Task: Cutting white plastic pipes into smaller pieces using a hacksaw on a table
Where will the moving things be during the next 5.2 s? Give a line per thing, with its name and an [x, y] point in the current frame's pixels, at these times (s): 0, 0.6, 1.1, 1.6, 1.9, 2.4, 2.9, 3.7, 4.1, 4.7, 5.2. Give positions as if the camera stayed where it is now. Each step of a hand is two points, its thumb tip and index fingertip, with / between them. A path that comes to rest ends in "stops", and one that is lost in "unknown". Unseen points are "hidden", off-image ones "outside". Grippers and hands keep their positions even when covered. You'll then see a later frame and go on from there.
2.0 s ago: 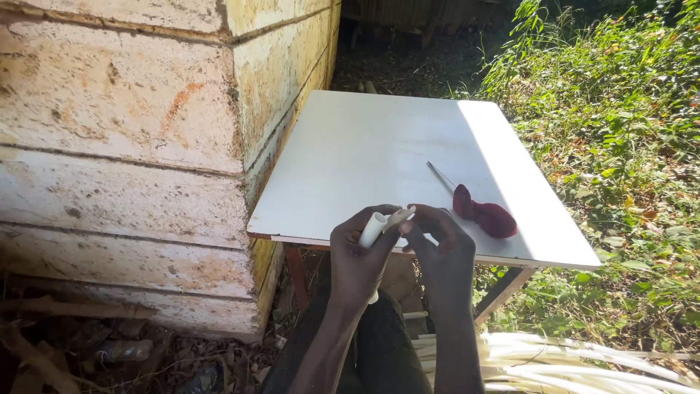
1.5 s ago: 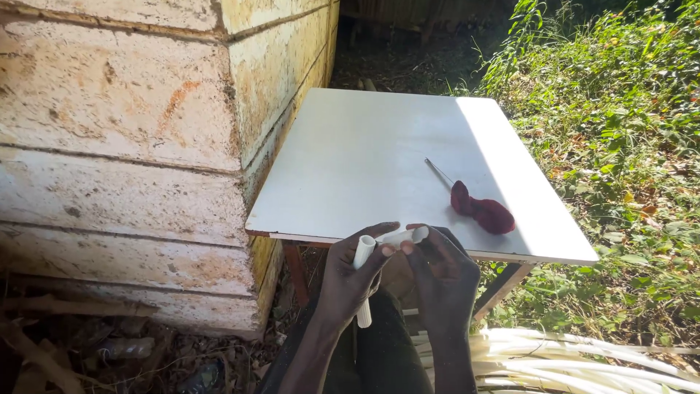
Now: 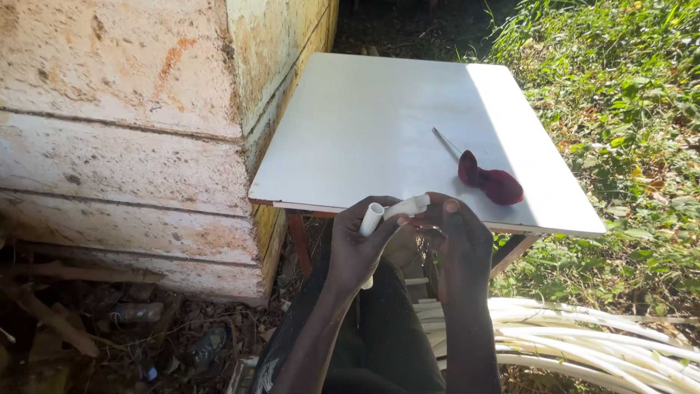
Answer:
split white pipe offcut: [407, 208] [418, 224] [414, 224] [390, 227] [389, 227] [388, 226] hidden hidden hidden hidden hidden
short white pipe piece: [371, 219] [380, 224] [378, 223] [360, 219] [360, 219] [357, 216] [351, 206] [378, 161] [371, 189] [381, 201] [400, 206]
bunch of short white pipe pieces: [367, 281] [382, 289] [385, 288] [381, 283] [380, 283] [379, 281] [367, 261] [398, 215] [402, 232] [388, 231] [416, 234]
left hand: [405, 217]/[403, 210] [405, 217]/[412, 219] [402, 216]/[407, 222] [381, 205]/[390, 223] [379, 203]/[387, 229] [376, 202]/[387, 224] [342, 186]/[377, 191] [374, 156]/[393, 150] [364, 178]/[382, 179] [373, 194]/[391, 191] [402, 199]/[406, 194]
right hand: [452, 203]/[426, 198] [437, 221]/[431, 218] [440, 220]/[415, 229] [398, 235]/[393, 224] [397, 230]/[388, 220] [406, 231]/[390, 219] [489, 263]/[478, 241] [422, 213]/[400, 205] [397, 239]/[394, 230] [435, 233]/[425, 239] [393, 226]/[393, 236]

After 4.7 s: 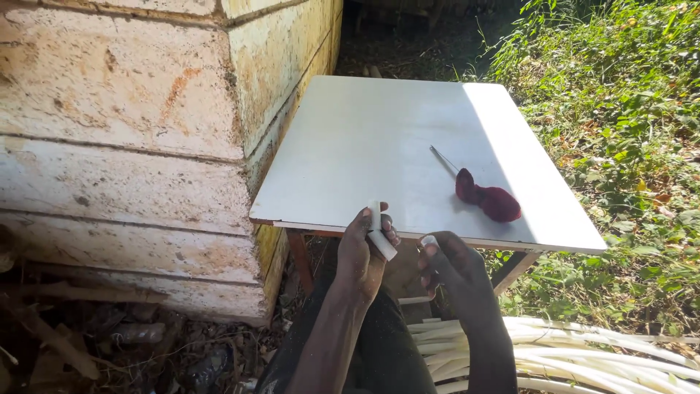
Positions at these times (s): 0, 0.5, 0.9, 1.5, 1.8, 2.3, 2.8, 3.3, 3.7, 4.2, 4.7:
short white pipe piece: [375, 216] [394, 220] [394, 222] [388, 224] [394, 240] [389, 230] [425, 231] [440, 239] [447, 245] [459, 255] [457, 266]
bunch of short white pipe pieces: [383, 245] [410, 248] [411, 259] [413, 248] [412, 253] [428, 246] [428, 257] [455, 255] [462, 260] [479, 264] [475, 273]
left hand: [367, 209]/[385, 206] [395, 214]/[400, 209] [393, 215]/[404, 209] [397, 215]/[396, 229] [392, 215]/[402, 244] [371, 213]/[394, 226] [425, 236]/[422, 228] [405, 226]/[413, 215] [443, 256]/[460, 226] [453, 276]/[466, 229] [464, 287]/[474, 250]
right hand: [427, 246]/[418, 253] [387, 240]/[387, 251] [403, 238]/[390, 242] [399, 249]/[402, 252] [392, 251]/[400, 251] [404, 236]/[401, 241] [435, 227]/[423, 219] [490, 235]/[451, 215] [483, 243]/[457, 223] [488, 232]/[453, 216] [480, 234]/[448, 231]

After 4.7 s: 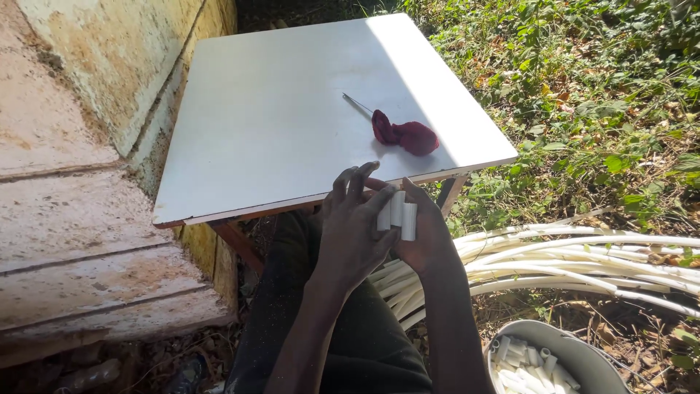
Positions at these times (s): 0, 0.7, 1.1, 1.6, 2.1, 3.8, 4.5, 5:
short white pipe piece: [385, 213] [444, 248] [409, 224] [324, 198] [285, 177] [256, 200] [303, 199] hidden
bunch of short white pipe pieces: [404, 216] [470, 293] [558, 382] hidden hidden hidden hidden hidden
left hand: [396, 233]/[397, 193] [448, 269]/[442, 231] [416, 241]/[403, 213] [336, 205]/[316, 184] [292, 187]/[279, 169] [281, 189]/[277, 197] [335, 185]/[334, 185] [307, 174]/[317, 183]
right hand: [400, 176]/[369, 181] [479, 265]/[465, 268] [601, 383]/[569, 391] [458, 303]/[451, 307] [414, 266]/[413, 271] unknown

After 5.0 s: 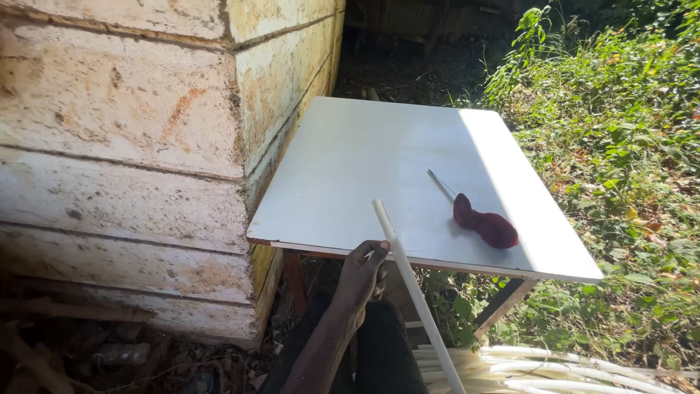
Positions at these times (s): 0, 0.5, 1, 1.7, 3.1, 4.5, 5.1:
hacksaw blade with red cloth handle: [472, 217] [472, 217] [472, 217] [472, 217] [472, 217] [485, 301] [468, 298]
long curved white pipe: [417, 293] [407, 293] [446, 355] [412, 330] [376, 292] [326, 256] [364, 274]
left hand: [388, 240]/[392, 250] [408, 262]/[410, 264] [453, 337]/[457, 356] [406, 304]/[422, 315] [358, 260]/[379, 266] [428, 249]/[428, 241] [443, 246]/[427, 257]

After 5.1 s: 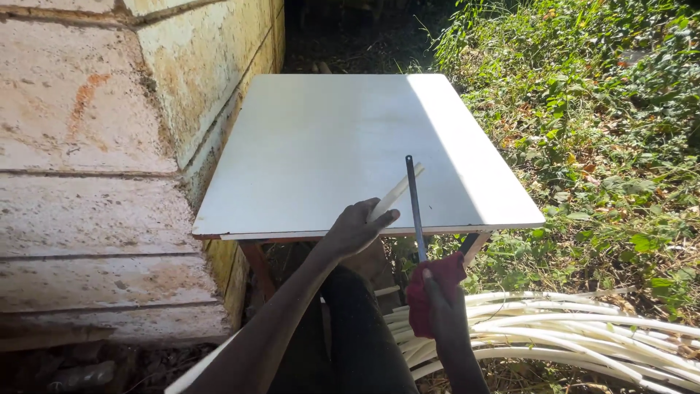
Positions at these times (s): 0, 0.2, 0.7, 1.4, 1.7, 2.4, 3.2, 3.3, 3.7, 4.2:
hacksaw blade with red cloth handle: [424, 258] [395, 256] [380, 258] [381, 262] [375, 263] [388, 258] [381, 239] [375, 235] [363, 246] [378, 256]
long curved white pipe: [320, 252] [346, 262] [332, 274] [334, 284] [333, 287] [327, 289] [327, 293] [327, 296] [330, 285] [325, 292]
left hand: [395, 212]/[381, 225] [398, 203]/[392, 224] [383, 219]/[377, 237] [386, 228]/[374, 240] [387, 228]/[367, 241] [384, 246]/[382, 253] [385, 239]/[377, 249] [389, 243]/[380, 252] [371, 239]/[359, 253] [377, 239]/[372, 256]
right hand: [423, 275]/[414, 282] [400, 266]/[389, 269] [387, 264]/[375, 274] [387, 264]/[396, 265] [394, 270]/[383, 262] [385, 270]/[384, 247] [386, 252]/[379, 265] [388, 250]/[376, 262] [359, 278]/[375, 243] [374, 260]/[372, 259]

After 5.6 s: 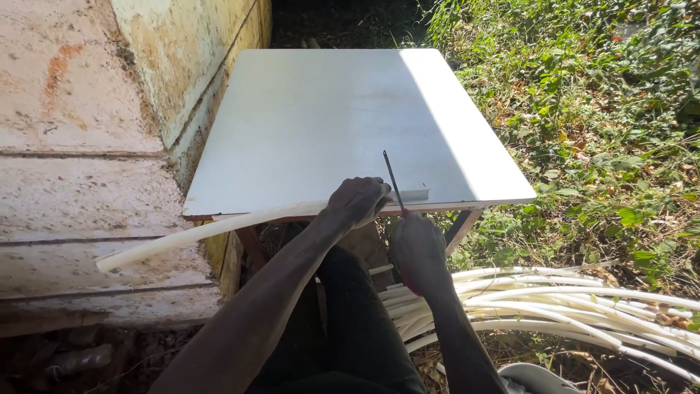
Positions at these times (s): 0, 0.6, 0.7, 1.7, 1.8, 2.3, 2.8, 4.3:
hacksaw blade with red cloth handle: [402, 212] [401, 217] [394, 205] [400, 223] [397, 219] [392, 199] [392, 199] [402, 230]
right hand: [401, 218]/[403, 234] [400, 224]/[402, 239] [397, 217]/[396, 233] [395, 231]/[394, 243] [394, 236]/[397, 243] [389, 211]/[390, 219] [389, 209]/[389, 219] [395, 240]/[403, 254]

